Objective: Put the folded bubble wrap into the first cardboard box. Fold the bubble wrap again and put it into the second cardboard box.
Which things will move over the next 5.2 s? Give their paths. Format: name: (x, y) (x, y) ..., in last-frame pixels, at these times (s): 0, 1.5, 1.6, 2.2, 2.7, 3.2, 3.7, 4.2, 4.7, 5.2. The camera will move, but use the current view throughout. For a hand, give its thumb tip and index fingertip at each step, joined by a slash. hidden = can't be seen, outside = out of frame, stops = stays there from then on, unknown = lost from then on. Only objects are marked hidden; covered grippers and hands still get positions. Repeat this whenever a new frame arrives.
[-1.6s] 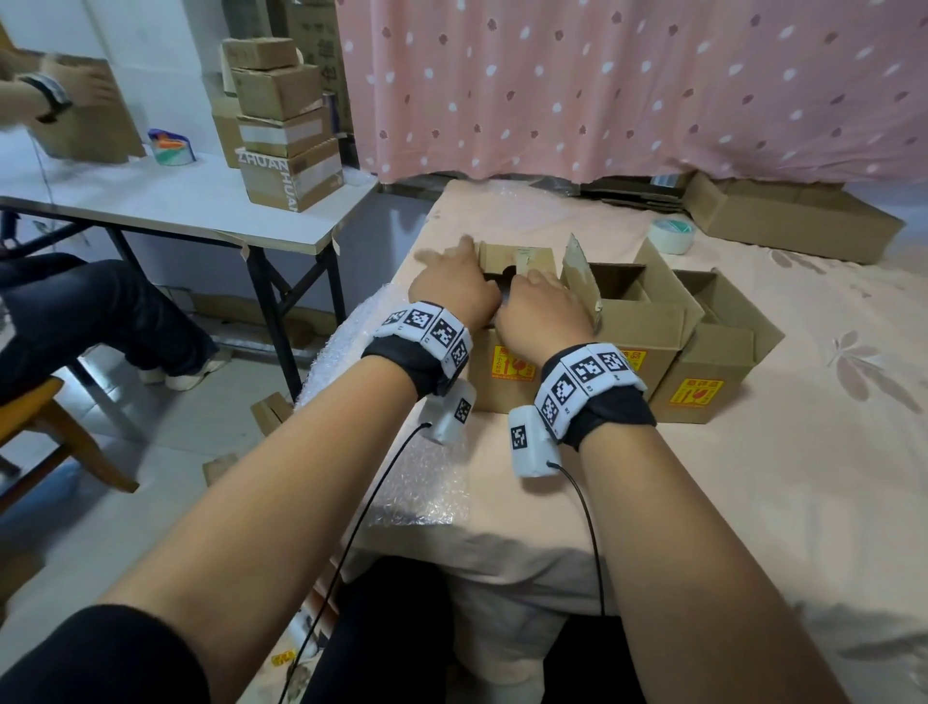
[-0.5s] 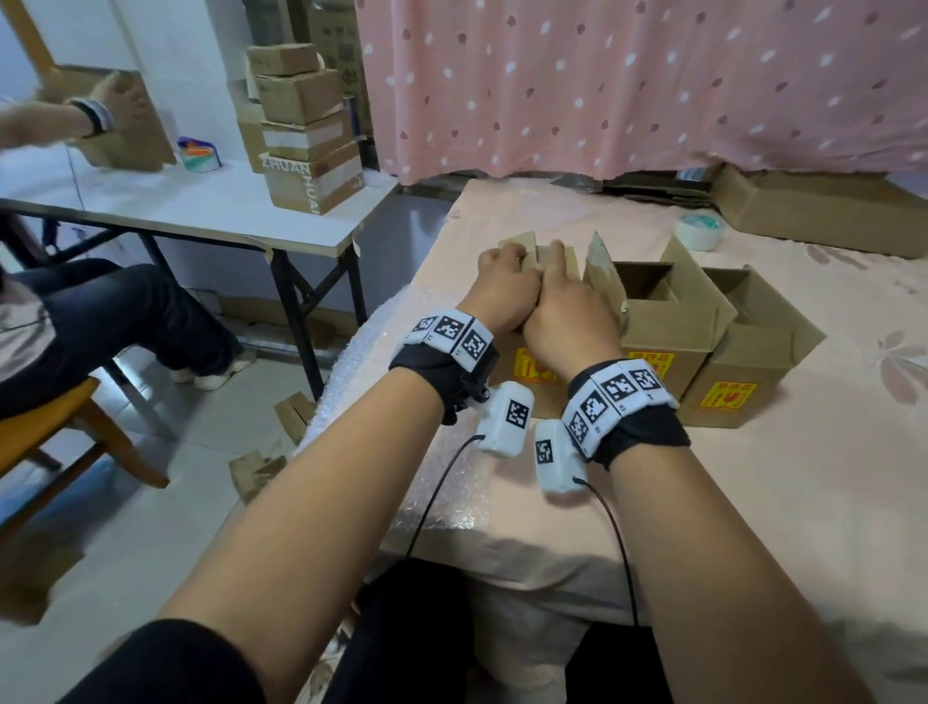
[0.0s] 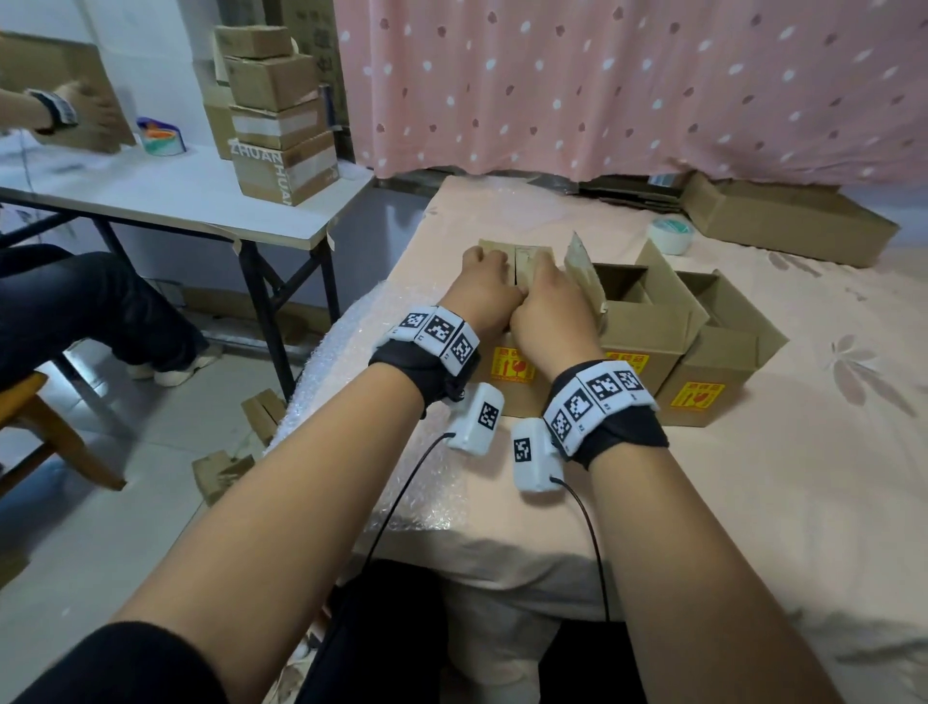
open cardboard box with yellow fragile sticker: (512, 337) (491, 337) (499, 326) stops
clear bubble wrap sheet: (423, 464) (423, 464) (423, 464) (356, 411) (357, 409) (402, 447) (417, 505) (465, 551) (533, 521) (563, 518)
left hand: (515, 287)/(502, 265) (397, 314)/(403, 303) (399, 376)/(387, 367) (392, 416)/(398, 418) (403, 414)/(393, 424) (402, 444)/(411, 441) (448, 424)/(445, 434) (488, 465)/(491, 471) (486, 460)/(488, 429) (527, 511)/(517, 439)
right hand: (531, 308)/(535, 272) (485, 290)/(482, 239) (438, 303)/(428, 288) (418, 429)/(417, 431) (426, 429)/(425, 434) (474, 411)/(491, 428) (480, 393)/(467, 407) (496, 452)/(506, 437) (663, 420)/(645, 406) (694, 459)/(691, 441)

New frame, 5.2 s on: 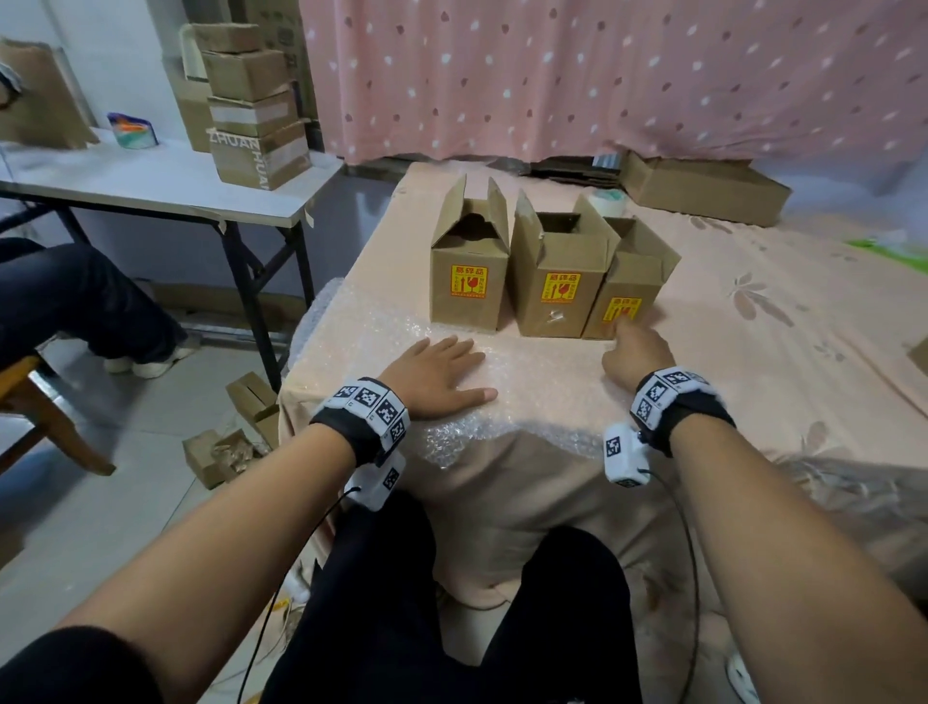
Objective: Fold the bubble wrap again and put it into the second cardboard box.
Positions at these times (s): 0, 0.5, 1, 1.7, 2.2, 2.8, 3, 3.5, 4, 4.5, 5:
clear bubble wrap sheet: (519, 389) (518, 383) (503, 391) stops
left hand: (493, 391)/(483, 349) (497, 390)/(482, 351) (488, 381)/(477, 357) (481, 386)/(477, 364) (483, 389)/(479, 362) (483, 389)/(477, 363) (482, 390)/(477, 365) (483, 390)/(476, 363) (459, 367)/(456, 354) (442, 364)/(430, 386) (443, 366)/(433, 380)
right hand: (619, 354)/(617, 343) (564, 325)/(559, 323) (530, 371)/(531, 347) (538, 373)/(535, 351) (540, 376)/(538, 356) (542, 378)/(539, 357) (545, 380)/(540, 354) (515, 385)/(510, 341) (541, 379)/(541, 339) (557, 374)/(554, 376) (555, 375)/(553, 372)

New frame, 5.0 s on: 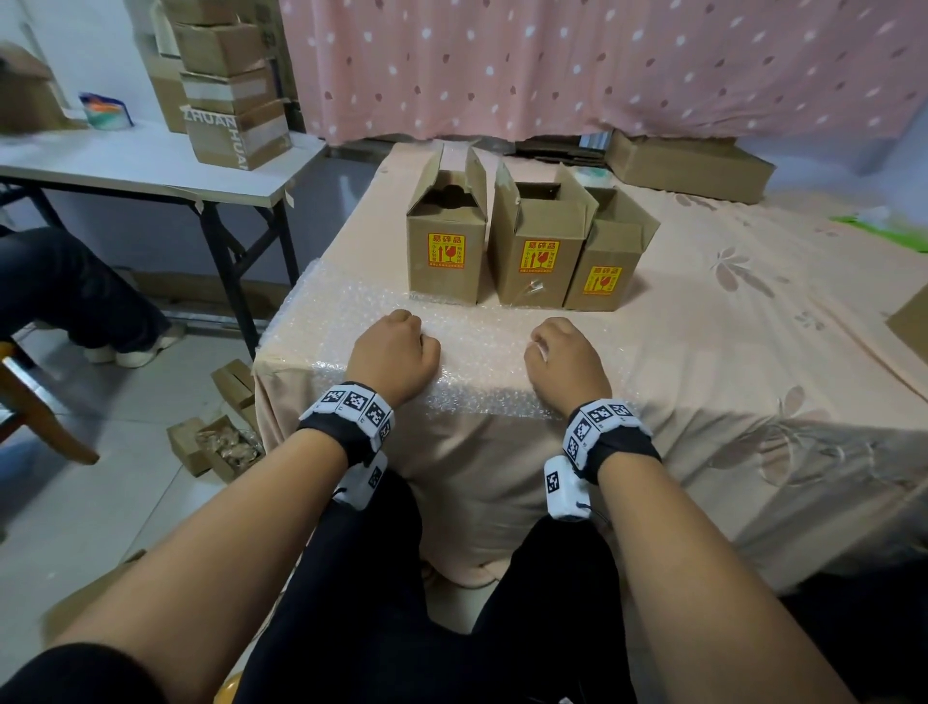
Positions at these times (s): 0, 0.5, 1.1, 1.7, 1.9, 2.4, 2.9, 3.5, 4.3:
clear bubble wrap sheet: (480, 361) (475, 359) (468, 356) (467, 358) (466, 357) (467, 358) (467, 357) (461, 357) (453, 346)
left hand: (423, 335)/(413, 349) (418, 335)/(405, 355) (400, 329)/(384, 301) (400, 332)/(386, 324) (398, 330)/(386, 318) (394, 326)/(371, 337) (394, 321)/(371, 328) (353, 311)/(348, 293) (393, 273)/(377, 258)
right hand: (537, 343)/(535, 341) (534, 344)/(533, 342) (527, 337)/(534, 318) (523, 341)/(531, 325) (522, 341)/(531, 325) (523, 341)/(532, 326) (523, 341)/(532, 323) (523, 341)/(532, 324) (509, 339)/(518, 328)

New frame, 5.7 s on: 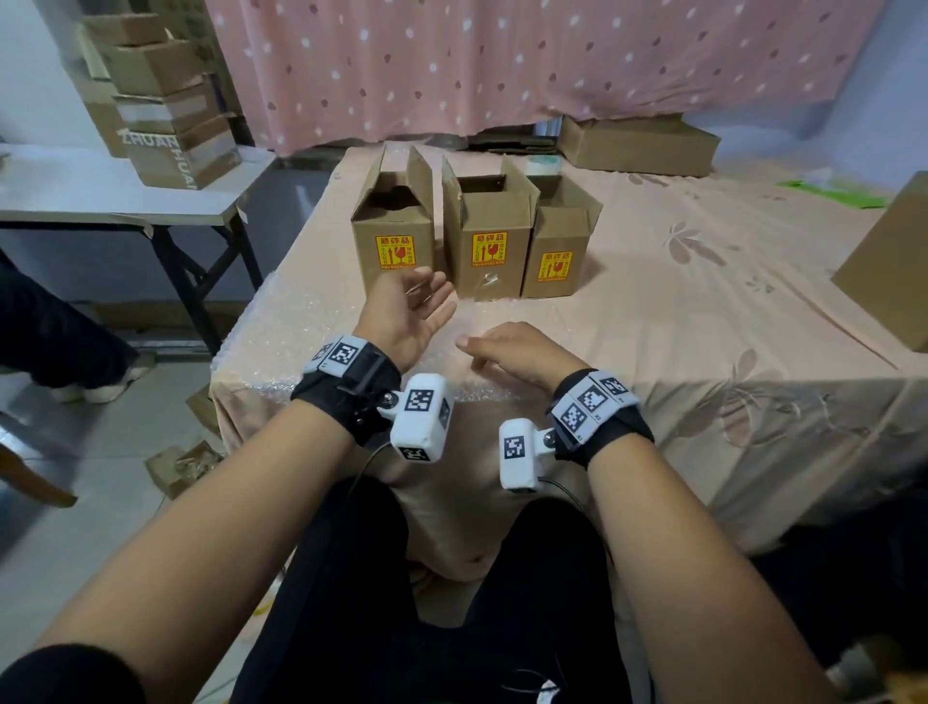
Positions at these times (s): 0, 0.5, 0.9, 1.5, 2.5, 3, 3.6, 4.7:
clear bubble wrap sheet: (467, 356) (469, 327) (502, 341) (515, 347) (502, 342) (514, 348) (518, 346) (457, 302)
left hand: (426, 281)/(432, 275) (424, 273)/(427, 270) (448, 291)/(421, 295) (498, 352)/(481, 312) (438, 366)/(472, 340) (459, 394)/(488, 351) (488, 311)/(444, 319) (386, 243)/(372, 230)
right hand: (451, 335)/(468, 371) (493, 341)/(490, 351) (544, 344)/(538, 331) (547, 344)/(547, 328) (542, 331)/(544, 334) (560, 326)/(566, 327) (575, 346)/(575, 322) (561, 238)/(522, 252)

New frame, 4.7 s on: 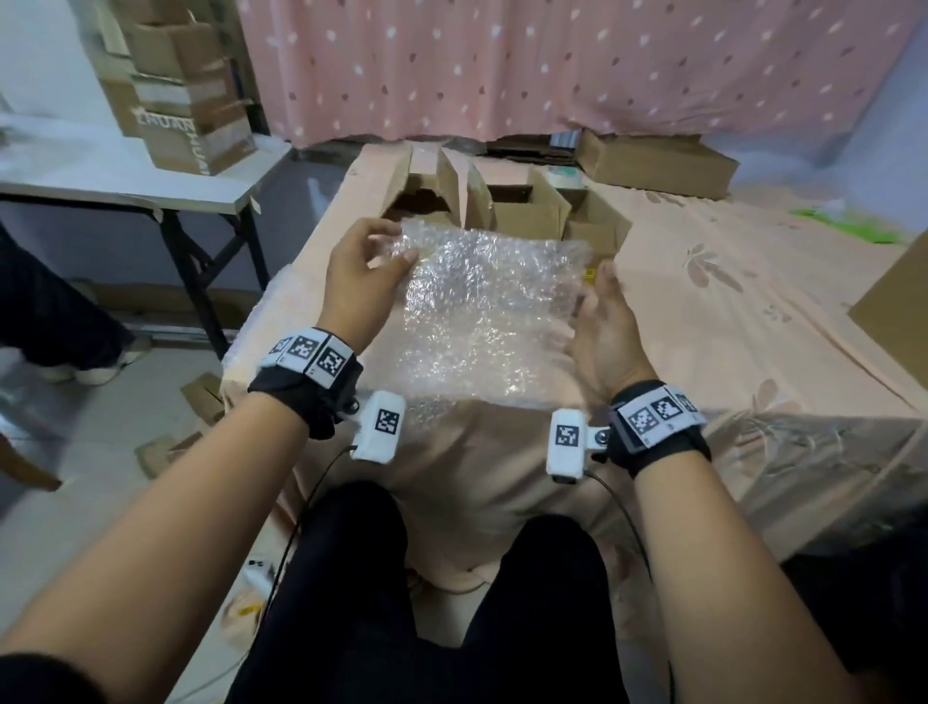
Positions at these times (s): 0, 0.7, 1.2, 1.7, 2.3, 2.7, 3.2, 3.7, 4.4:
clear bubble wrap sheet: (486, 315) (459, 351) (458, 368) (463, 355) (465, 357) (464, 357) (461, 366) (455, 373) (454, 374)
left hand: (417, 250)/(404, 234) (399, 300)/(401, 309) (402, 310)/(395, 324) (399, 308)/(402, 313) (408, 314)/(409, 306) (404, 312)/(409, 307) stops
right hand: (600, 258)/(554, 267) (518, 319)/(513, 325) (519, 329)/(518, 340) (522, 322)/(523, 323) (553, 297)/(532, 303) (560, 301)/(539, 308) (545, 309)/(545, 315) (534, 315)/(529, 317) (534, 313)/(529, 314)

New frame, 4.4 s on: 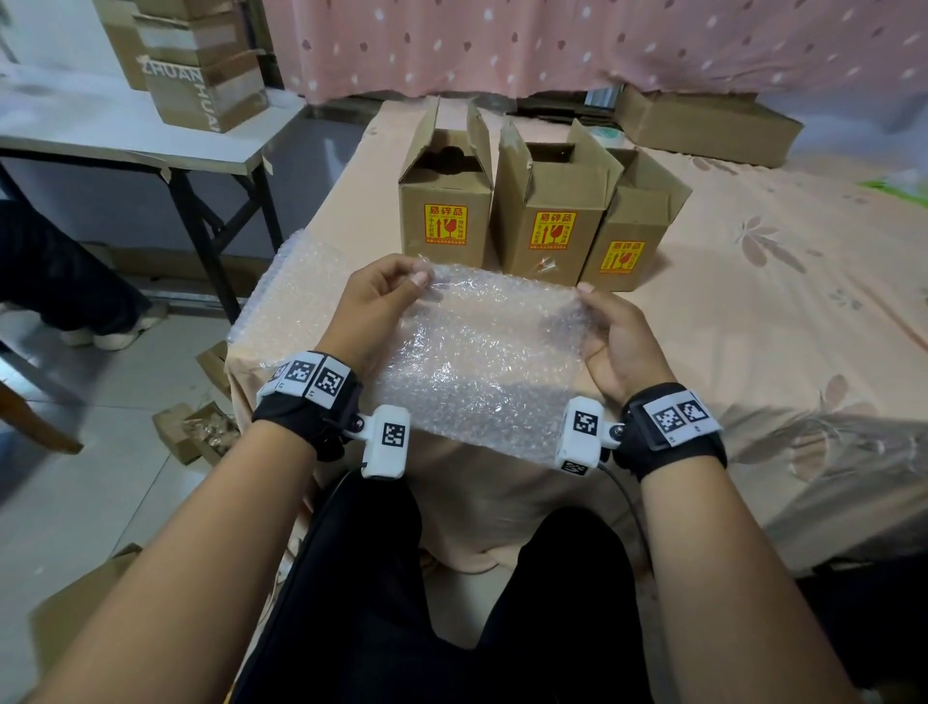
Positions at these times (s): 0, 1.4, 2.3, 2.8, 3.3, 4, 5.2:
clear bubble wrap sheet: (480, 359) (480, 354) (479, 357) (503, 358) (488, 347) (471, 358) (485, 346)
left hand: (424, 281)/(432, 280) (409, 285)/(406, 269) (430, 294)/(447, 296) (475, 334)/(468, 328) (487, 352)/(468, 322) (461, 344)/(422, 305) (412, 366)/(446, 334)
right hand: (573, 291)/(566, 293) (572, 300)/(578, 297) (552, 292)/(557, 298) (543, 282)/(541, 273) (495, 336)/(509, 313) (505, 335)/(513, 305) (517, 333)/(523, 307)

